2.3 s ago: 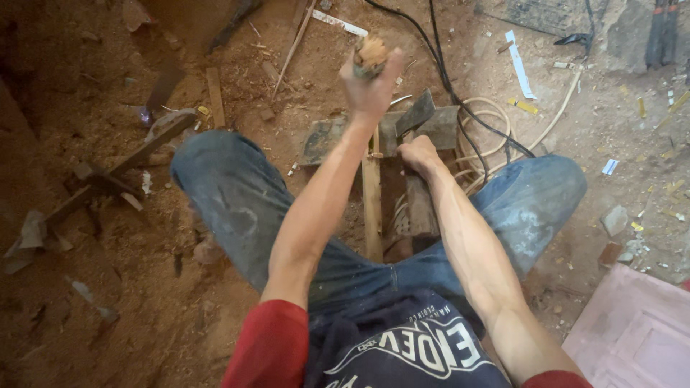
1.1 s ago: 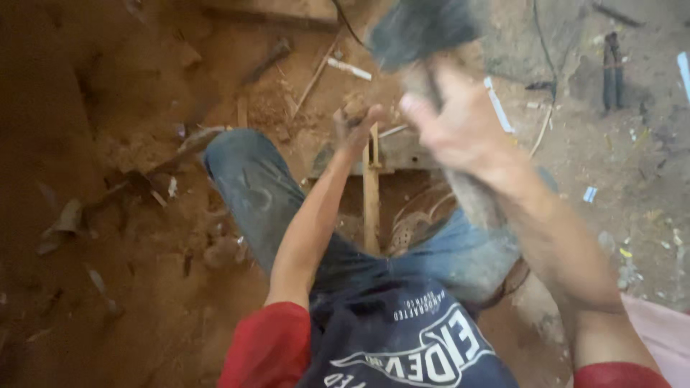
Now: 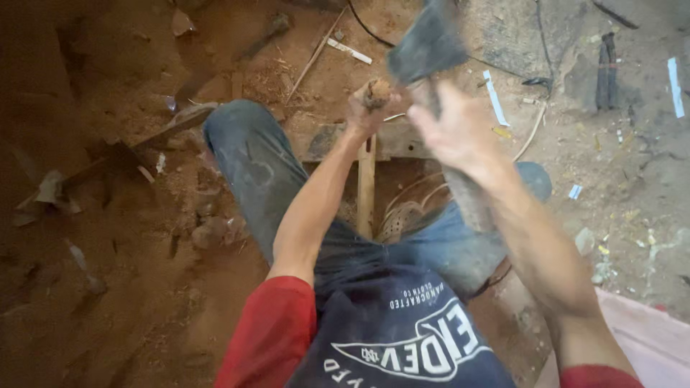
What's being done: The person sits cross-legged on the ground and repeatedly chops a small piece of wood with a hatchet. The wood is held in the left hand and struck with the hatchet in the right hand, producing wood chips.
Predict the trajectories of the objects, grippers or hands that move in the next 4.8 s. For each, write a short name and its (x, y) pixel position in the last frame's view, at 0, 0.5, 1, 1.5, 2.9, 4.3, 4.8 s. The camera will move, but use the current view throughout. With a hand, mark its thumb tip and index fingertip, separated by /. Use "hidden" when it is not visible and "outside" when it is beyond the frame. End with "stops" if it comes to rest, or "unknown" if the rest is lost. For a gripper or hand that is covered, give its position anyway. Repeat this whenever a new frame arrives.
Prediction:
hatchet with wooden handle: (444, 119) (433, 140) (413, 151) (405, 140) (461, 50) (415, 152) (415, 160)
chisel with worn wooden handle: (374, 97) (369, 114) (363, 132) (364, 123) (383, 62) hidden (371, 49)
left hand: (389, 111)/(384, 98) (387, 118)/(383, 102) (389, 118)/(383, 102) (385, 115)/(385, 97) (389, 67)/(393, 72) (386, 60)/(382, 69) (392, 41)/(388, 48)
right hand: (420, 119)/(436, 101) (402, 136)/(415, 110) (385, 144)/(399, 126) (384, 129)/(395, 111) (430, 59)/(437, 53) (402, 137)/(408, 145) (403, 146)/(411, 153)

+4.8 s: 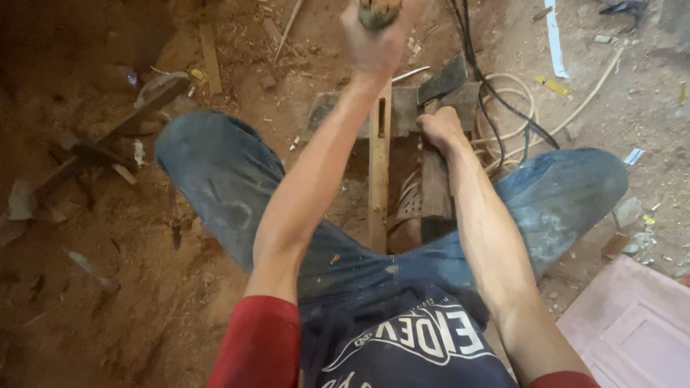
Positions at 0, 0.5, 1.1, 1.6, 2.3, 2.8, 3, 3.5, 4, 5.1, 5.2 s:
hatchet with wooden handle: (436, 138) (436, 137) (488, 132) outside (584, 174) (503, 152) (519, 156) (543, 143) (497, 133) (450, 136) (450, 146)
chisel with worn wooden handle: (377, 15) (393, 24) (392, 61) (387, 62) (398, 66) (430, 91) (385, 78) (390, 65) (339, 60) (383, 84) (381, 80)
left hand: (410, 3)/(403, 11) (427, 14)/(419, 16) (429, 54)/(415, 49) (424, 68)/(410, 70) (436, 65)/(421, 66) (456, 101)/(450, 75) (416, 63)/(408, 59) (426, 69)/(410, 71) (366, 41)/(358, 50) (423, 80)/(410, 71) (416, 83)/(411, 69)
right hand: (421, 121)/(431, 127) (422, 120)/(427, 130) (471, 112)/(469, 108) outside (538, 176)/(544, 161) (470, 146)/(498, 110) (480, 162)/(493, 142) (488, 139)/(523, 98) (454, 133)/(472, 118) (426, 140)/(449, 126) (419, 142)/(443, 122)

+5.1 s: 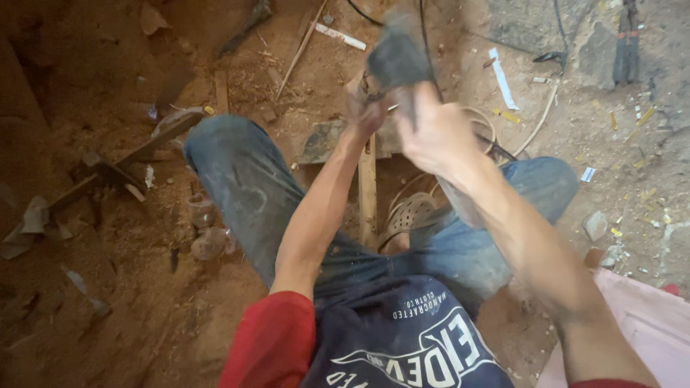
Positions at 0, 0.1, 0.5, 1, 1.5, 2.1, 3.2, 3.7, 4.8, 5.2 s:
hatchet with wooden handle: (420, 113) (420, 116) (543, 70) (550, 107) (458, 128) (463, 121) (415, 152) (498, 94) (540, 124) (435, 139)
chisel with worn wooden handle: (368, 92) (366, 89) (381, 96) (378, 98) (373, 100) (370, 95) (368, 134) (382, 104) (383, 103) (384, 131)
left hand: (398, 87)/(388, 80) (393, 90)/(389, 80) (401, 95)/(388, 97) (401, 95)/(389, 93) (392, 106)/(387, 101) (390, 106)/(380, 96) (390, 123)/(388, 108) (400, 113)/(386, 101) (404, 105)/(392, 93) (387, 99)/(389, 100)
right hand: (403, 115)/(420, 108) (397, 113)/(414, 100) (428, 94)/(447, 45) (501, 62)/(530, 20) (433, 125)/(457, 102) (440, 125)/(462, 104) (395, 151)/(407, 135) (449, 90)/(443, 112) (523, 86)/(530, 80) (408, 139)/(421, 118)

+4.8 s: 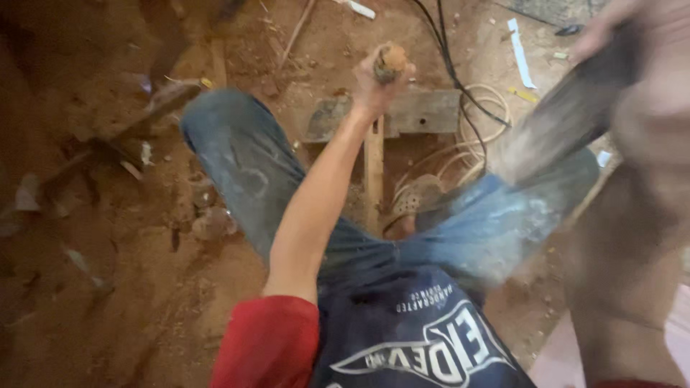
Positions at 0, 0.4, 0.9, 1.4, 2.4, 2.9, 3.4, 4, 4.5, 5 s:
hatchet with wooden handle: (582, 97) (448, 108) (425, 93) (556, 2) (418, 115) (423, 126) (418, 130) (456, 134) (483, 136) (496, 126)
chisel with worn wooden handle: (389, 64) (390, 97) (377, 72) (386, 29) (383, 67) hidden hidden (387, 31) (397, 28) (393, 32)
left hand: (413, 66)/(400, 52) (394, 59)/(397, 60) (408, 75)/(401, 56) (406, 44)/(394, 35) (403, 32)/(393, 30) unknown
right hand: (570, 48)/(576, 40) (419, 107)/(433, 83) (402, 92)/(413, 65) outside/(457, 28) (402, 109)/(404, 115) (407, 112)/(409, 120) (403, 121)/(405, 129) (435, 119)/(437, 120) (453, 131)/(457, 128) (462, 129)/(467, 122)

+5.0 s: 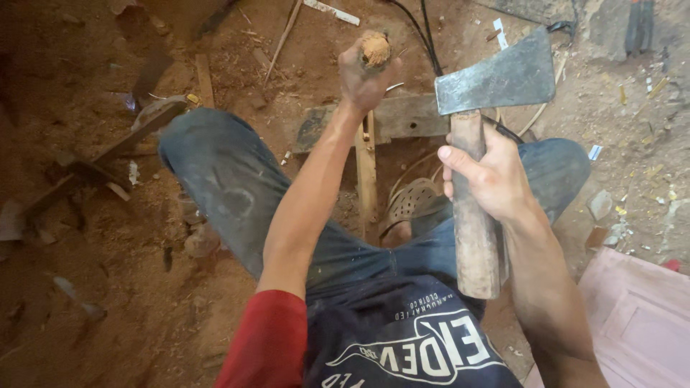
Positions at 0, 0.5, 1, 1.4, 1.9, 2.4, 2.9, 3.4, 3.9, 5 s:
hatchet with wooden handle: (477, 145) (514, 102) (595, 119) (508, 97) (448, 116) (423, 127) (591, 57) (619, 171) (436, 145) (559, 68)
chisel with worn wooden handle: (373, 53) (387, 70) (380, 77) (375, 71) (375, 78) (365, 101) (377, 62) (377, 74) (382, 128) (385, 88)
left hand: (398, 58)/(386, 50) (404, 66)/(396, 58) (397, 86)/(390, 76) (393, 83)/(386, 74) (390, 74)/(385, 68) (391, 77)/(388, 61) (396, 84)/(389, 75) (394, 91)/(389, 86) (391, 111)/(389, 107) (395, 76)/(395, 78)
right hand: (442, 150)/(448, 142) (454, 115)/(467, 94) (494, 96)/(523, 61) (472, 100)/(496, 80) (416, 128)/(439, 94) (403, 122)/(427, 81) (470, 95)/(491, 67) (553, 79)/(574, 29) (399, 145)/(417, 108) (498, 70)/(514, 68)

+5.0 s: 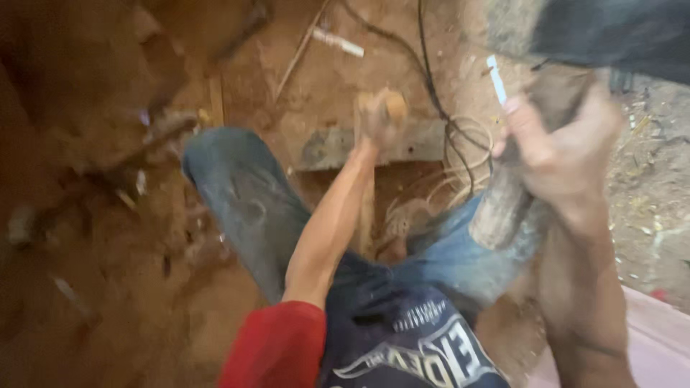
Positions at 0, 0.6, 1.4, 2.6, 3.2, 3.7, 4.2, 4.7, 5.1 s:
hatchet with wooden handle: (561, 102) (555, 96) (574, 86) (410, 157) (409, 163) (416, 161) (490, 152) (435, 157) (453, 148)
chisel with worn wooden handle: (390, 108) (389, 69) (393, 92) (384, 120) (381, 48) (365, 46) (376, 72) (380, 118) (386, 110)
left hand: (400, 98)/(400, 99) (411, 75)/(403, 64) (411, 96)/(398, 85) (398, 64)/(390, 62) (394, 46)/(387, 51) (392, 37)/(388, 42) (402, 74)/(390, 71) (410, 107)/(401, 97) (391, 115)/(393, 109)
right hand: (506, 100)/(520, 99) (535, 90)/(545, 80) (479, 75)/(512, 28) (397, 146)/(403, 158) (397, 150)/(402, 161) (403, 150)/(408, 159) (467, 138)/(469, 138) (413, 154)/(425, 133) (438, 144)/(452, 140)

